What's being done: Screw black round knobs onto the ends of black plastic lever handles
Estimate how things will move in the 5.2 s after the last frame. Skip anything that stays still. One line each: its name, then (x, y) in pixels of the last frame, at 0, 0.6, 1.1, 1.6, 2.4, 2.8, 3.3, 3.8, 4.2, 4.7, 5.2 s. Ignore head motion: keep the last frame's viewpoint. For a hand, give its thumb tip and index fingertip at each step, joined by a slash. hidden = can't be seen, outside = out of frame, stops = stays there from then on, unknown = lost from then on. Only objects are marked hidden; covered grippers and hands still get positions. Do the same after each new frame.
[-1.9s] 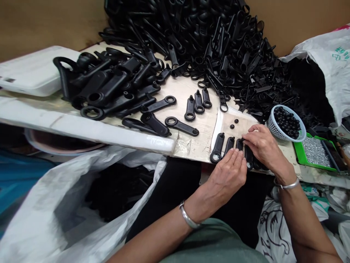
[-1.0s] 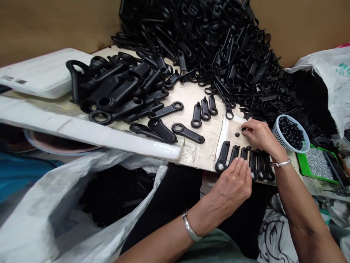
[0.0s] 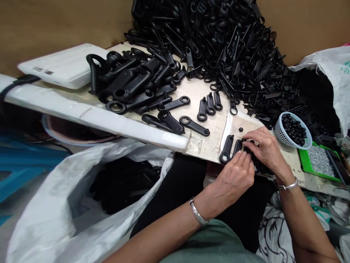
small black round knob: (241, 129) (241, 129) (241, 129) (246, 128) (233, 135) (229, 136) (227, 136) (233, 149) stops
left hand: (248, 169)/(252, 159) (249, 170)/(252, 158) (248, 169)/(252, 159) (241, 170)/(246, 161) (227, 162)/(233, 154) (230, 163)/(233, 153) (228, 163)/(233, 154) (226, 162)/(232, 153) (226, 163)/(233, 154) (224, 162)/(231, 156) (223, 165)/(231, 156)
right hand: (244, 141)/(242, 140) (243, 141)/(244, 146) (247, 134)/(243, 130) (245, 132)/(242, 126) (235, 137)/(231, 135) (239, 136)/(230, 136) (237, 137)/(231, 141) (238, 133)/(232, 135) (250, 134)/(243, 131) (241, 153)/(240, 154) (235, 151)/(230, 150)

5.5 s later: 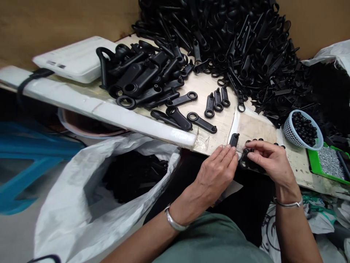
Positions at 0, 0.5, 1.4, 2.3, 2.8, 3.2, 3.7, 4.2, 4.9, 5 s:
small black round knob: (247, 148) (248, 137) (237, 135) stops
bunch of small silver screws: hidden hidden hidden hidden hidden hidden hidden (318, 161) (304, 182) (278, 181)
left hand: (232, 162)/(238, 155) (233, 162)/(238, 154) (233, 162)/(238, 154) (232, 162)/(238, 155) (242, 168)/(250, 162) (243, 168)/(251, 159) (263, 191)/(280, 187) (275, 213)/(275, 216) (273, 173)/(287, 180) (270, 171)/(287, 177)
right hand: (245, 154)/(243, 147) (249, 141)/(245, 136) (239, 136)/(238, 136) (243, 134)/(241, 128) (307, 169)/(305, 162) (329, 188)/(324, 182) (321, 164)/(315, 157) (318, 162)/(312, 161) (309, 180)/(305, 178) (285, 186)/(280, 182)

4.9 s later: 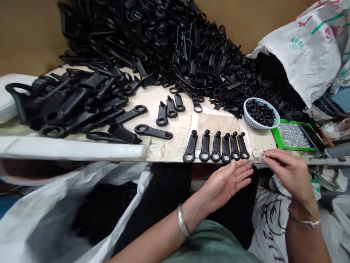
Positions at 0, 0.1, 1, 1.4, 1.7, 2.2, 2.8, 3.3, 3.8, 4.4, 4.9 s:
bunch of small silver screws: (262, 158) (238, 165) (232, 169) (231, 170) (231, 171) (230, 170) (231, 175) (230, 176) (232, 181) (230, 179) (230, 178)
left hand: (236, 159)/(249, 161) (233, 158)/(246, 158) (227, 160)/(241, 159) (226, 160)/(240, 160) (226, 160)/(239, 160) (226, 160)/(237, 160) (229, 164)/(239, 166) (228, 164)/(239, 167) (230, 168)/(240, 171) (228, 166)/(240, 168) (227, 165)/(240, 168)
right hand: (266, 155)/(263, 154) (244, 167)/(237, 165) (240, 173)/(233, 169) (239, 176)/(231, 172) (240, 175)/(232, 172) (242, 168)/(238, 168) (247, 130)/(247, 129) (249, 136)/(246, 135) (241, 182)/(235, 178) (239, 181)/(234, 180) (244, 135)/(242, 137)

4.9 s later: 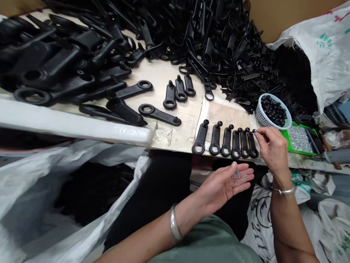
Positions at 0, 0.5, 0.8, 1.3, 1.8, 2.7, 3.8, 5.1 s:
bunch of small silver screws: (238, 175) (237, 174) (237, 172) (236, 171) (236, 171) (235, 171) (234, 170) (231, 167)
left hand: (237, 162)/(249, 167) (235, 160)/(247, 164) (232, 158)/(247, 162) (230, 157)/(246, 159) (230, 156)/(246, 159) (230, 156)/(246, 159) (226, 153)/(245, 158) (221, 150)/(241, 150)
right hand: (257, 133)/(255, 136) (253, 128)/(249, 131) (255, 133)/(248, 130) (248, 173)/(242, 167) (255, 164)/(253, 165) (244, 133)/(240, 132) (243, 131)/(243, 134) (240, 167)/(231, 161)

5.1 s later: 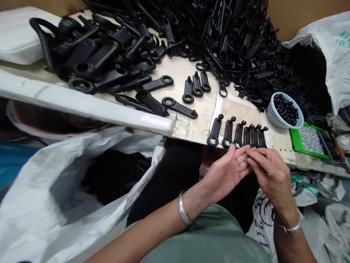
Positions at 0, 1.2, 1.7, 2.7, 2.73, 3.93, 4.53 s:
bunch of small silver screws: (242, 160) (237, 155) (238, 157) (240, 161) (239, 161) (237, 158) (274, 158)
left hand: (233, 144)/(251, 145) (225, 137)/(245, 139) (227, 140)/(249, 141) (232, 143)/(252, 146) (232, 143)/(252, 146) (231, 142)/(249, 145) (276, 142)/(280, 146)
right hand: (251, 161)/(243, 154) (246, 127)/(240, 125) (249, 155)/(243, 154) (224, 112)/(221, 114) (224, 112)/(221, 114) (228, 112)/(225, 113) (294, 170)/(289, 167)

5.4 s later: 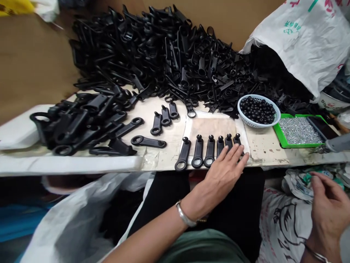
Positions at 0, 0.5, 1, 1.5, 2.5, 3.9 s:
black plastic lever handle: (238, 145) (238, 145) (238, 149) (238, 148) (240, 153) (240, 151)
left hand: (245, 168)/(255, 156) (233, 167)/(246, 155) (223, 170)/(235, 156) (227, 166)/(236, 157) (229, 176)/(238, 163) (239, 170)/(250, 163)
right hand: (312, 178)/(313, 171) (323, 170)/(331, 166) (240, 166)/(237, 151) (239, 162)/(236, 155) (242, 171)/(239, 159) outside

